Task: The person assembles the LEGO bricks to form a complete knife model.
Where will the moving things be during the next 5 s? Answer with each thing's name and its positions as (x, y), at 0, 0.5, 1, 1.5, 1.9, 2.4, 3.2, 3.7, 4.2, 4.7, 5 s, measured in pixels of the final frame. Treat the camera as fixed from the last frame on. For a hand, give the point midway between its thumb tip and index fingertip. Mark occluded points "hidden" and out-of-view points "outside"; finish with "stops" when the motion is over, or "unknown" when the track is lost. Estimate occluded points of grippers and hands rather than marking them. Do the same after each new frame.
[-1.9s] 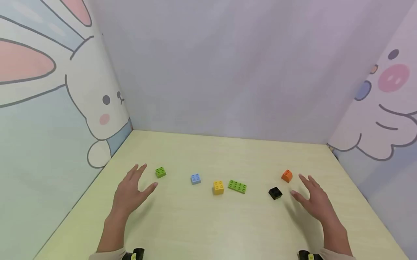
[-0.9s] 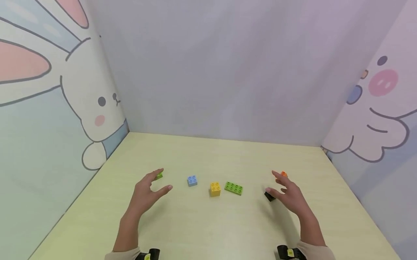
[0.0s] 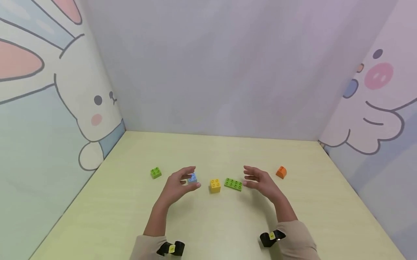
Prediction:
yellow square brick: (215, 186) (215, 186) (215, 186) (215, 186) (216, 184) (222, 186) (224, 187) (224, 189) stops
long flat green plate: (233, 184) (233, 184) (233, 184) (233, 184) (234, 184) (239, 178) (233, 179) (228, 181) (225, 182) stops
left hand: (197, 178) (209, 178) (216, 183) (214, 188) (214, 189) (221, 189) stops
right hand: (245, 176) (238, 175) (238, 178) (236, 186) (238, 187) (243, 183) (238, 183) (233, 184) (229, 185) stops

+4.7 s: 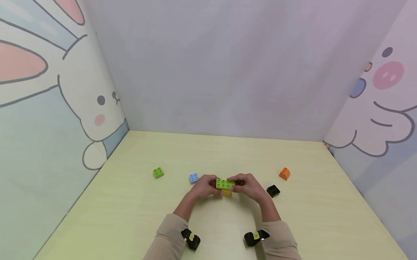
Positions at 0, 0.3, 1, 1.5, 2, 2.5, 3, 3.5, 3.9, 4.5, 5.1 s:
left hand: (223, 192) (224, 191) (224, 191) (224, 192) (224, 192) (224, 192) (224, 191) (224, 192) (220, 187) (210, 185) (201, 182)

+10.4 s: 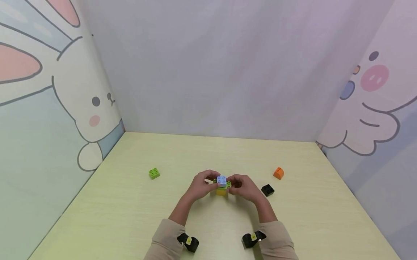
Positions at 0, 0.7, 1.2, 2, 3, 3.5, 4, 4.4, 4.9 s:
left hand: (221, 182) (221, 183) (221, 183) (221, 184) (205, 185) (186, 182) (170, 178) (163, 173) (154, 171)

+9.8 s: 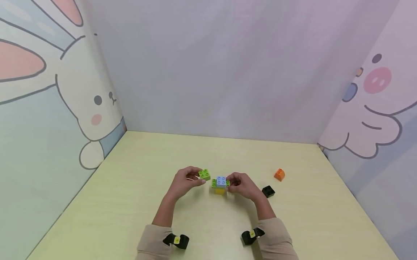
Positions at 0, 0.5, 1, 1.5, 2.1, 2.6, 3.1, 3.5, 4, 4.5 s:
small green square brick: (205, 175) (211, 176) (219, 177) stops
left hand: (203, 178) (210, 178) (217, 179) (221, 179) (221, 179) (222, 180) (221, 180) (221, 180) (214, 183) (215, 185)

